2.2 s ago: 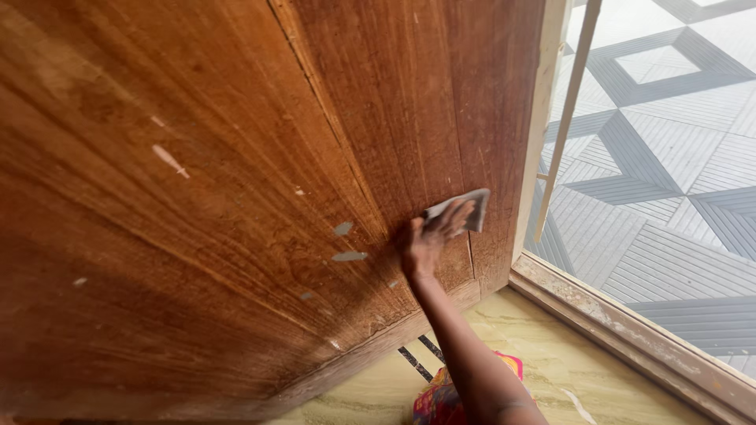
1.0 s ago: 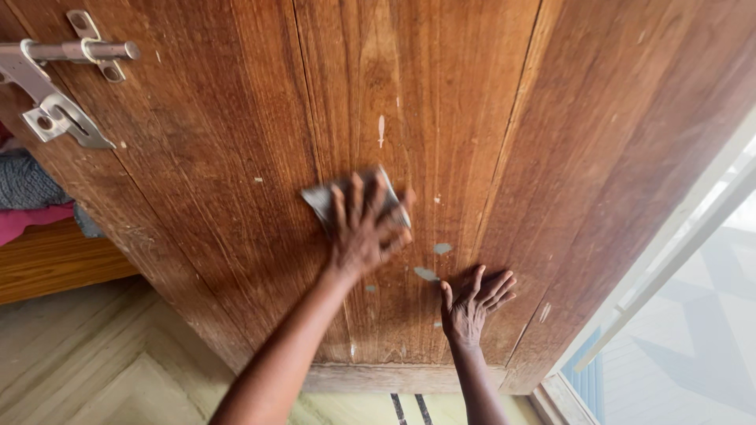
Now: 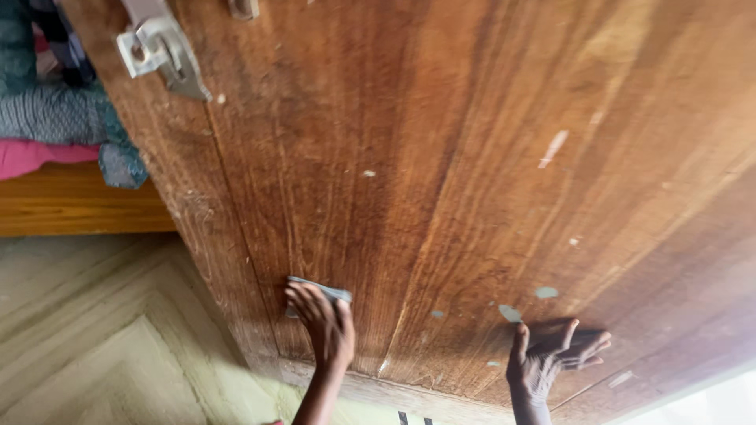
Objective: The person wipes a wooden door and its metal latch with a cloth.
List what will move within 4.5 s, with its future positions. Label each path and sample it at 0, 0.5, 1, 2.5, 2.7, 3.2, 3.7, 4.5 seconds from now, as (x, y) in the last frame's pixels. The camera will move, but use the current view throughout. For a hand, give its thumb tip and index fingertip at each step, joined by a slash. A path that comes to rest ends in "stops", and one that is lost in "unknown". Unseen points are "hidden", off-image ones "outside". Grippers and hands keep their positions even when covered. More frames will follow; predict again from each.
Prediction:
grey folded cloth: (317, 297) (360, 304) (356, 293) (414, 293) (361, 324) (323, 174) (290, 252) (312, 305)
left hand: (338, 304)/(306, 286) (390, 315)/(350, 286) (359, 311)/(353, 279) (229, 272)/(228, 260) (223, 272)/(227, 260) (214, 277)/(232, 262) (214, 279)/(234, 262) (207, 284)/(231, 264)
right hand: (520, 328)/(579, 320) (404, 310)/(405, 289) (397, 302)/(391, 290) (369, 323)/(383, 286) (332, 358)/(337, 317) (265, 213)/(306, 166) (270, 290)/(268, 248) (308, 323)/(298, 296)

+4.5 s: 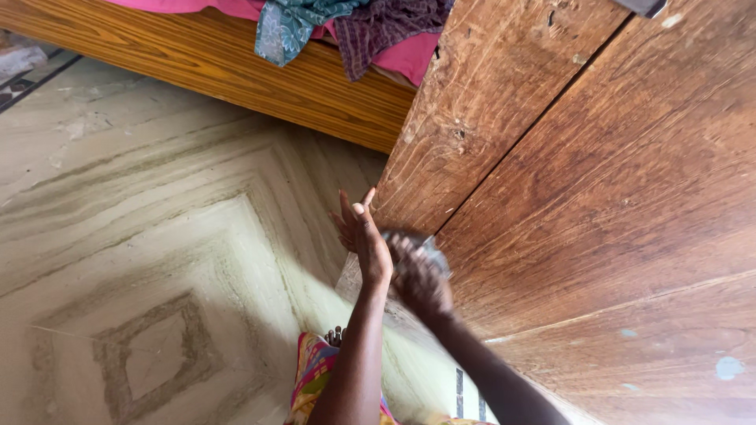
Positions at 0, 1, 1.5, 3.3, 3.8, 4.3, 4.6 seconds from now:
grey folded cloth: (416, 254) (622, 200) (450, 298) outside outside outside (681, 361)
left hand: (359, 209)/(367, 187) (359, 207)/(355, 186) (409, 207)/(355, 185) unknown
right hand: (405, 269)/(405, 240) (521, 211)/(603, 185) (413, 317)/(438, 285) (699, 411)/outside (712, 403)/(755, 418) (697, 406)/outside (639, 369)/(689, 363)

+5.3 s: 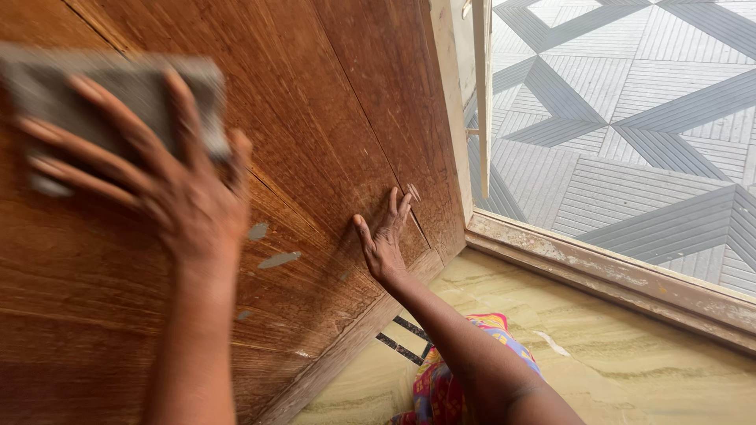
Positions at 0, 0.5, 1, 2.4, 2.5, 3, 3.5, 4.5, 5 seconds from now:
grey folded cloth: (116, 112) (314, 151) (305, 286) (273, 321) (225, 323) outside (258, 332) (309, 71) (397, 171)
left hand: (236, 144)/(170, 98) (356, 182)/(356, 146) (340, 310)/(333, 281) (310, 334)/(293, 309) (269, 330)/(253, 305) outside (307, 319)/(265, 315) (382, 112)/(356, 50) (412, 204)/(422, 169)
right hand: (356, 220)/(397, 189) (406, 206)/(411, 189) (388, 208)/(405, 193) (388, 212)/(403, 197) (385, 214)/(401, 196) (388, 217)/(406, 201) (373, 216)/(399, 198) (485, 183)/(480, 184) (508, 166)/(517, 159)

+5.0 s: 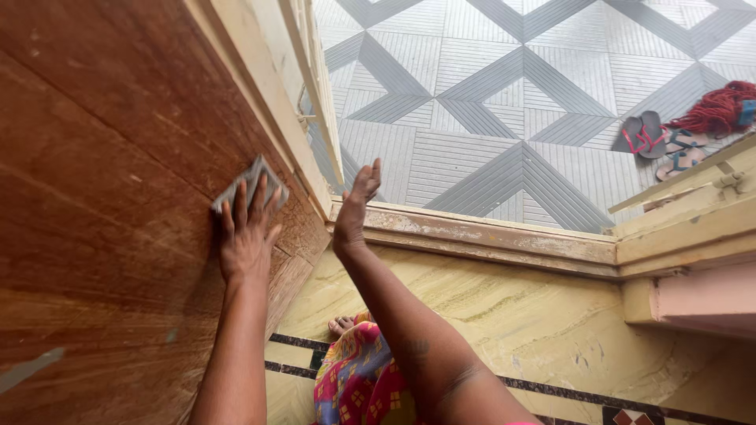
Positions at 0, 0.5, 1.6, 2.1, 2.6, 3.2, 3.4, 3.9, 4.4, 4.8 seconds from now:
grey folded cloth: (250, 192) (147, 322) (184, 167) (89, 422) hidden (166, 320) (165, 388) outside outside (168, 380)
left hand: (278, 226)/(279, 186) (193, 345)/(187, 307) (250, 212)/(229, 161) (155, 419)/(135, 392) unknown
right hand: (368, 171)/(378, 160) (312, 190)/(330, 175) (293, 215)/(302, 204) (273, 230)/(289, 213) (244, 249)/(264, 223) (251, 242)/(269, 213) (243, 243)/(267, 213) (232, 254)/(260, 219) (232, 258)/(258, 220) (230, 262)/(251, 222)

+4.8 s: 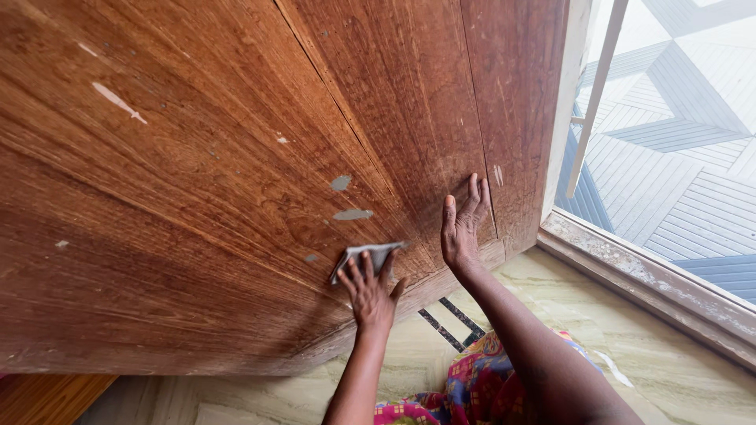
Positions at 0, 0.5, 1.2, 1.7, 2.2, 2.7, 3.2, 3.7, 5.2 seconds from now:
grey folded cloth: (366, 261) (217, 254) (229, 283) (310, 283) (370, 201) (289, 298) (146, 277) (122, 320) (219, 312)
left hand: (408, 279)/(391, 250) (287, 253)/(252, 224) (280, 286)/(246, 260) (317, 304)/(305, 280) (223, 339)/(196, 332) (181, 381)/(191, 353) (162, 403)/(183, 365) (163, 410)/(189, 377) (174, 390)/(189, 360)
right hand: (450, 199)/(478, 175) (448, 199)/(480, 175) (411, 222)/(425, 199) (317, 317)/(299, 298) (348, 230)/(370, 194) (304, 334)/(272, 308) (169, 321)/(130, 289) (155, 351)/(108, 337) (244, 347)/(204, 327)

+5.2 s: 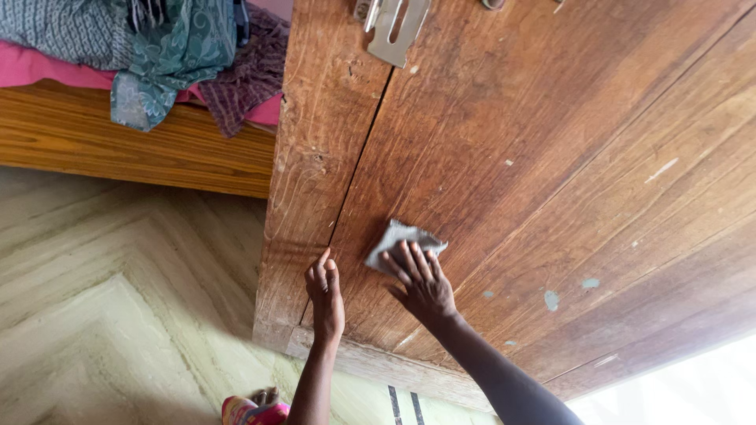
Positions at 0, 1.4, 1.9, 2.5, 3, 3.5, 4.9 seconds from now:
grey folded cloth: (404, 248) outside (705, 333) (635, 228) (475, 213) (614, 329) (347, 302)
left hand: (329, 265)/(327, 249) (328, 256)/(315, 250) (328, 251)/(313, 248) (327, 254)/(316, 251) (320, 257)/(315, 252) (323, 254)/(316, 247) (305, 289)/(307, 279)
right hand: (382, 284)/(386, 246) (695, 196)/outside (715, 307)/(716, 329) (551, 232)/(627, 227) (431, 260)/(460, 209) (613, 300)/(626, 328) (350, 332)/(338, 307)

